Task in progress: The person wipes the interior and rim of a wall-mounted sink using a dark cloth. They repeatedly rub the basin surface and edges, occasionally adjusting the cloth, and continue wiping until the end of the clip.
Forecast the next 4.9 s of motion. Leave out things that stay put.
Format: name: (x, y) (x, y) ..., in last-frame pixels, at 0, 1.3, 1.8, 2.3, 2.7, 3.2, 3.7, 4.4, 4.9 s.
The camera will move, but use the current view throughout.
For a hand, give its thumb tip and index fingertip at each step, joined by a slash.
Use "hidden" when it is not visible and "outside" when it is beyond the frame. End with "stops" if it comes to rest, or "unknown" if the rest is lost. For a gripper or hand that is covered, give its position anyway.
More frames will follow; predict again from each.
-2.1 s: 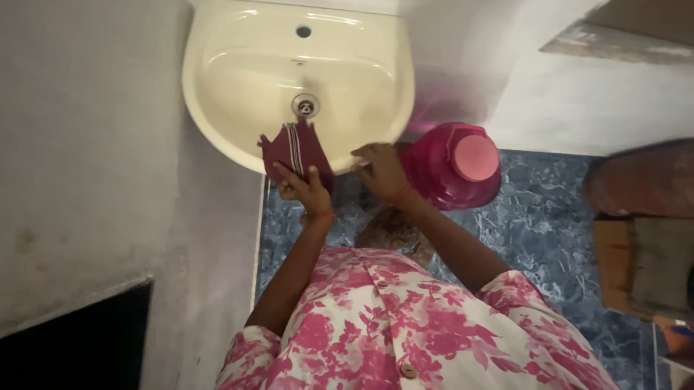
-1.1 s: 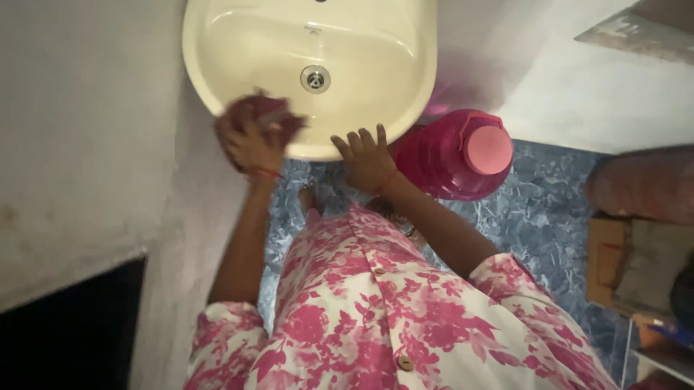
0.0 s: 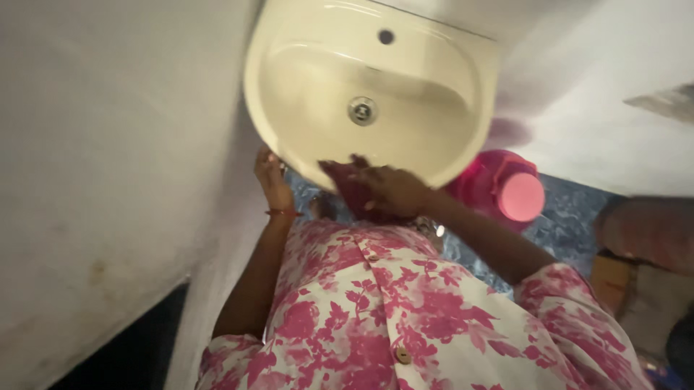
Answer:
dark maroon cloth: (356, 186) (299, 15) (423, 65) (377, 52) (330, 48) (452, 106) (379, 142) (329, 151) (337, 166)
left hand: (273, 154)/(274, 142) (316, 137)/(282, 105) (311, 129)/(285, 90) (307, 134)/(294, 98) (306, 134)/(294, 103) (307, 127)/(295, 100) (310, 122)/(297, 97) (314, 122)/(298, 100) (314, 116)/(295, 92)
right hand: (368, 206)/(354, 177) (291, 24)/outside (409, 84)/(426, 49) (342, 90)/(368, 42) (320, 88)/(322, 46) (456, 132)/(452, 103) (373, 152)/(382, 132) (335, 160)/(317, 126) (333, 183)/(321, 147)

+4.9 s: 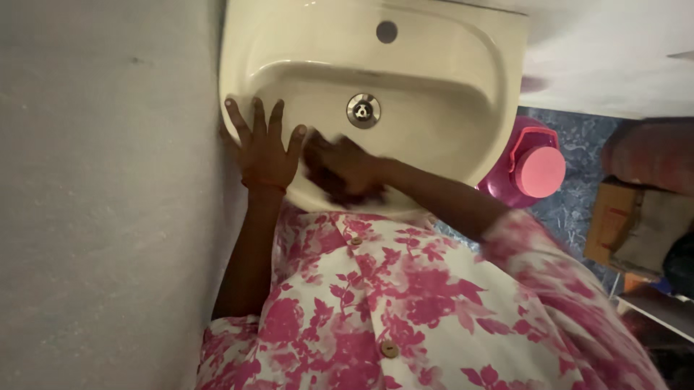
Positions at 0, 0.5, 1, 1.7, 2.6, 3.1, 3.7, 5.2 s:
dark maroon cloth: (338, 173) (419, 126) (310, 143) (358, 189) (397, 146) (371, 146) (367, 151) (410, 184)
left hand: (304, 129)/(279, 102) (305, 130)/(283, 109) (303, 127)/(282, 102) (307, 127)/(287, 109) (309, 131)/(289, 111) (311, 129)/(291, 111) (309, 128)/(289, 109) (352, 187)/(338, 188)
right hand: (337, 194)/(318, 154) (392, 150)/(397, 118) (315, 166)/(292, 134) (364, 203)/(346, 179) (389, 161)/(383, 119) (378, 159)/(370, 121) (365, 168)/(354, 137) (418, 196)/(400, 184)

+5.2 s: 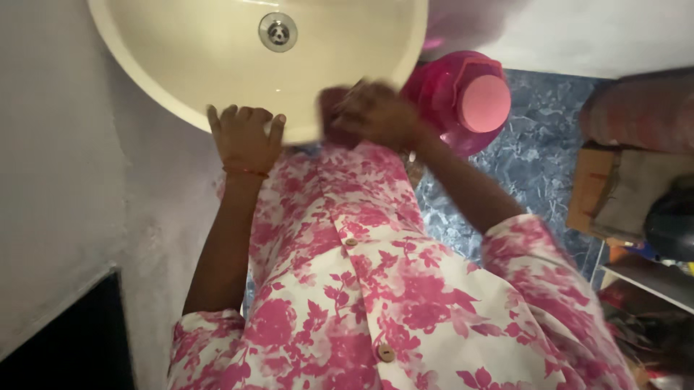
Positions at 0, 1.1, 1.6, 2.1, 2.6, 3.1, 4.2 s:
dark maroon cloth: (345, 115) (400, 52) (352, 112) (316, 157) (196, 131) (151, 75) (367, 55)
left hand: (280, 118)/(267, 122) (350, 140)/(326, 121) (352, 142)/(325, 129) (321, 200)/(308, 179) (199, 133)/(178, 138) (138, 63)/(91, 62) (185, 96)/(168, 81)
right hand: (356, 128)/(334, 114) (384, 56)/(409, 22) unknown

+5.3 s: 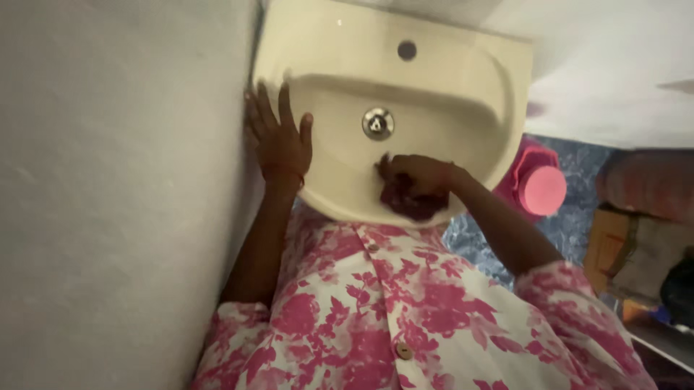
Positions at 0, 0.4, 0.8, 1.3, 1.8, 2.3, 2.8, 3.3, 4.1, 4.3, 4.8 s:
dark maroon cloth: (410, 193) (290, 49) (363, 47) (472, 85) (319, 60) (314, 27) (525, 72) (395, 38) (531, 85) (526, 148) (438, 216)
left hand: (314, 115)/(284, 82) (315, 123)/(261, 84) (321, 119)/(276, 82) (321, 123)/(285, 87) (321, 122)/(274, 81) (325, 119)/(281, 86) (326, 122)/(288, 80) (326, 120)/(289, 81) (325, 127)/(290, 86) (319, 129)/(286, 89) (311, 155)/(274, 135)
right hand: (406, 187)/(386, 169) (290, 119)/(264, 68) (345, 108)/(345, 46) (419, 121)/(462, 68) (290, 84)/(275, 59) (269, 68)/(265, 33) (490, 79)/(511, 48) (349, 65)/(346, 49) (507, 91)/(543, 66) (509, 144)/(536, 127) (408, 248)/(404, 216)

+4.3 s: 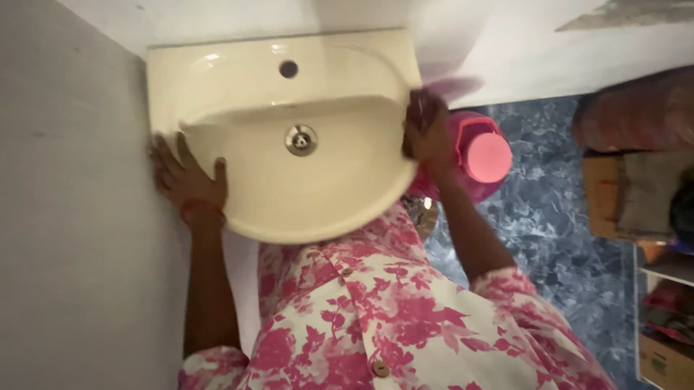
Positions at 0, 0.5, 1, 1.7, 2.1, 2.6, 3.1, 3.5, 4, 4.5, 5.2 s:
dark maroon cloth: (423, 120) (358, 209) (214, 189) (377, 153) (304, 172) (287, 123) (340, 195) (396, 113) (358, 173) (375, 135) (331, 146)
left hand: (221, 160)/(172, 134) (219, 187)/(178, 178) (249, 264)/(228, 241) (256, 185)/(241, 170) (268, 179)/(235, 162) (273, 178)/(233, 163) (265, 177)/(242, 166) (262, 180)/(251, 170) (263, 180)/(247, 169) (264, 184)/(253, 172) (260, 170)/(243, 149)
right hand: (406, 121)/(426, 98) (339, 247)/(325, 218) (224, 215)/(184, 198) (363, 186)/(347, 169) (295, 200)/(278, 178) (271, 151)/(263, 120) (327, 210)/(316, 191) (391, 159)/(378, 140) (361, 208)/(341, 182) (360, 172)/(352, 163) (317, 170)/(309, 140)

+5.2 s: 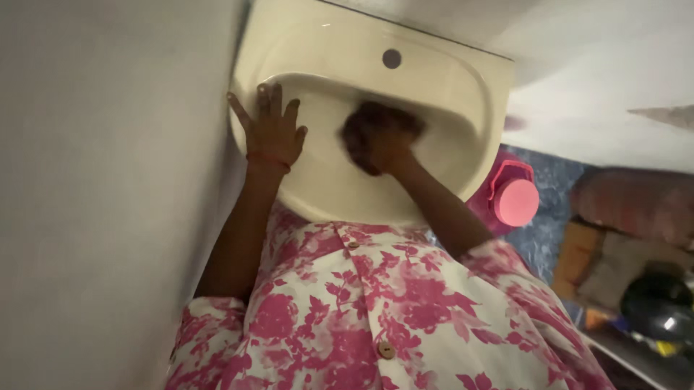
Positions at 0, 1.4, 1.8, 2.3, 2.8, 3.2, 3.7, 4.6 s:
dark maroon cloth: (377, 133) (372, 142) (370, 143) (351, 176) (405, 65) (287, 43) (393, 73) (293, 43)
left hand: (305, 130)/(295, 103) (317, 149)/(310, 119) (317, 151)/(311, 122) (319, 122)/(309, 96) (295, 103)/(271, 69) (301, 108)/(267, 67) (304, 112)/(272, 68) (302, 109)/(256, 62)
right hand: (355, 152)/(357, 120) (351, 177)/(352, 142) (358, 175)/(358, 139) (341, 192)/(335, 164) (364, 109)/(388, 49) (267, 84)/(257, 49) (362, 103)/(373, 65) (262, 79)/(246, 41)

